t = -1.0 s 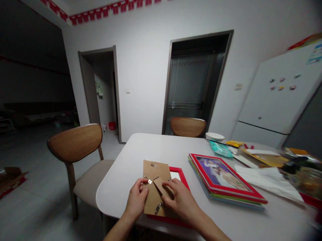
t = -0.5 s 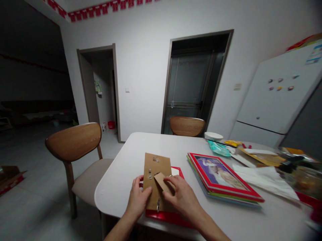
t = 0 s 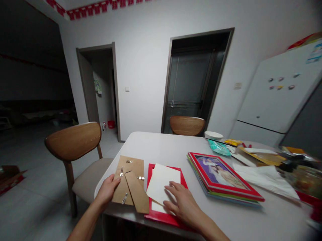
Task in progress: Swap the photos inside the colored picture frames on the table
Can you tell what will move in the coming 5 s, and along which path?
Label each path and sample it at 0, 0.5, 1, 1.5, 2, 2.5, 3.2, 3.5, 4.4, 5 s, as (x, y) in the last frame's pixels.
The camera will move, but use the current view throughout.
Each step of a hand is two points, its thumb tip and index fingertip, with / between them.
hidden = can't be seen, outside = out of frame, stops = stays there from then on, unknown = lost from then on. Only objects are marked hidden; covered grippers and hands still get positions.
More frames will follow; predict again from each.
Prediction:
brown frame backing board with stand: (129, 182) (122, 186) stops
wedding photo with white backing sheets: (164, 186) (164, 189) (172, 193) (170, 182) (149, 185) (154, 188) (154, 177) (156, 166) (173, 187) (175, 188)
left hand: (123, 178)/(124, 177) (132, 185)/(131, 174) (173, 229)/(168, 212) (180, 208)/(177, 182) (138, 191)/(136, 178) (140, 194)/(138, 180) (151, 204)/(154, 180) (150, 185)/(153, 174) (157, 192)/(154, 182) (162, 216)/(162, 195)
right hand: (168, 201)/(165, 188) (178, 197)/(172, 197) (189, 192)/(186, 182) (186, 179)/(188, 167) (194, 189)/(192, 177) (186, 191)/(183, 181) (161, 175)/(158, 168) (160, 174)/(156, 167) (183, 182)/(183, 175) (181, 181)/(177, 177)

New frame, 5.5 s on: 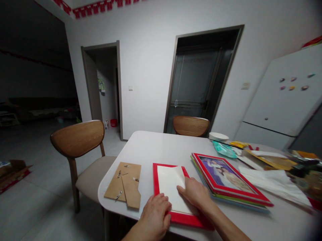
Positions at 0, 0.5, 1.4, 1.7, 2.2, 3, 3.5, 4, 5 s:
brown frame backing board with stand: (124, 182) (124, 182) (127, 183) (127, 187) (168, 184) (170, 190) stops
left hand: (169, 216)/(175, 209) (172, 221)/(174, 214) (124, 208)/(125, 190) (123, 207)/(125, 192) (166, 215)/(164, 185) (173, 219)/(170, 207) (170, 231)/(167, 212) (167, 226)/(165, 212) (167, 226)/(164, 212)
right hand: (181, 185)/(186, 184) (176, 183)/(176, 171) (134, 200)/(137, 186) (140, 196)/(136, 183) (183, 195)/(179, 186) (187, 206)/(181, 199) (177, 214)/(169, 211) (174, 212)/(169, 215) (170, 212)/(164, 208)

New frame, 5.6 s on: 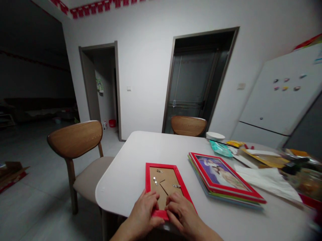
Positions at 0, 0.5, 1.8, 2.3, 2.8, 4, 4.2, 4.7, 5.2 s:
brown frame backing board with stand: (166, 187) (166, 187) (166, 187) (166, 187) (166, 187) (166, 187) (166, 187) (165, 193) (172, 180)
red picture frame: (167, 188) (167, 188) (167, 188) (167, 188) (167, 188) (167, 188) (167, 188) (166, 194) (172, 180)
left hand: (163, 224)/(161, 212) (161, 224)/(159, 208) (161, 222)/(160, 212) (162, 223)/(160, 212) (161, 224)/(159, 213) (162, 233)/(161, 216) (162, 233)/(161, 212) (164, 234)/(162, 207) (170, 216)/(169, 198)
right hand: (168, 211)/(167, 217) (178, 189)/(174, 187) (165, 185)/(160, 181) (155, 185)/(152, 185) (154, 186)/(149, 187) (161, 171)/(163, 173) (163, 170)/(163, 172) (181, 188)/(181, 180) (188, 175)/(181, 168)

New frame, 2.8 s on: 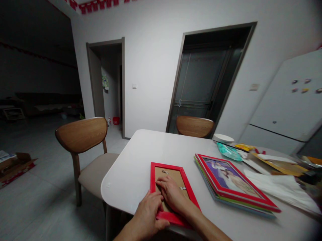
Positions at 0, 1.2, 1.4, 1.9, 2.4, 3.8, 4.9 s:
brown frame backing board with stand: (170, 189) (170, 189) (170, 189) (173, 193) (184, 181) hidden hidden
red picture frame: (171, 189) (171, 189) (171, 189) (173, 194) (182, 181) (212, 170) (198, 162)
wedding photo with white backing sheets: hidden hidden hidden hidden hidden (209, 169) (198, 160)
stack of colored picture frames: (232, 180) (232, 180) (232, 180) (232, 180) (232, 180) (232, 180) (196, 171)
left hand: (167, 223)/(165, 213) (167, 233)/(167, 216) (167, 233)/(167, 212) (170, 234)/(168, 207) (177, 218)/(177, 199) (205, 187)/(202, 180) (186, 163)/(184, 162)
right hand: (159, 186)/(154, 186) (166, 171)/(168, 173) (168, 170)/(169, 172) (187, 189)/(187, 181) (198, 176)/(189, 169) (244, 191)/(236, 176) (214, 172)/(208, 169)

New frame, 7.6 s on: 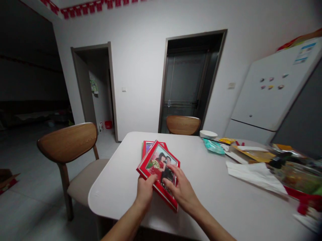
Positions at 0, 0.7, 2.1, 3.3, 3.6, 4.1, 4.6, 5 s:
brown frame backing board with stand: hidden (171, 207) (160, 199) (160, 199) (160, 199) (160, 199) (150, 191) (125, 192)
red picture frame: (161, 171) (171, 208) (160, 200) stops
wedding photo with white backing sheets: (162, 169) hidden hidden hidden hidden hidden hidden (164, 201)
left hand: (158, 174)/(157, 169) outside/(191, 232) (146, 203)/(143, 182) (145, 203)/(147, 182) (144, 204)/(145, 183) (145, 202)/(145, 183) (137, 184)/(138, 189) (114, 181)/(112, 186)
right hand: (166, 179)/(166, 167) (185, 195)/(178, 180) (161, 193)/(158, 189) (155, 183)/(152, 177) (170, 222)/(158, 215) (166, 208)/(160, 194) (162, 194)/(158, 183) (180, 195)/(178, 183)

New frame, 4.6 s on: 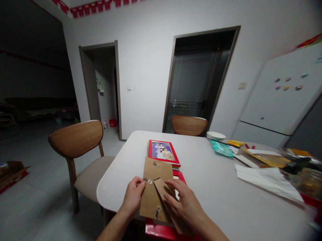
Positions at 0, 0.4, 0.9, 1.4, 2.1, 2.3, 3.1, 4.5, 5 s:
brown frame backing board with stand: (158, 189) (133, 188) (123, 187) (123, 187) (123, 187) (123, 187) (123, 187) (123, 187) (128, 188)
red picture frame: (169, 200) (169, 200) (174, 198) (175, 198) stops
wedding photo with white backing sheets: hidden (170, 200) (172, 195) (155, 180) (151, 193) (152, 193) (147, 169) (176, 199) (177, 199)
left hand: (145, 181)/(145, 186) (121, 178)/(120, 182) (151, 200)/(149, 182) (152, 193)/(153, 178) (136, 204)/(137, 190) (140, 212)/(144, 196) (138, 180)/(142, 172) (157, 229)/(160, 207) (115, 214)/(120, 195)
right hand: (170, 193)/(165, 182) (187, 195)/(185, 183) (189, 184)/(191, 173) (191, 189)/(189, 175) (192, 193)/(190, 185) (192, 193)/(190, 185) (175, 191)/(170, 188) (184, 186)/(185, 177) (132, 210)/(133, 195)

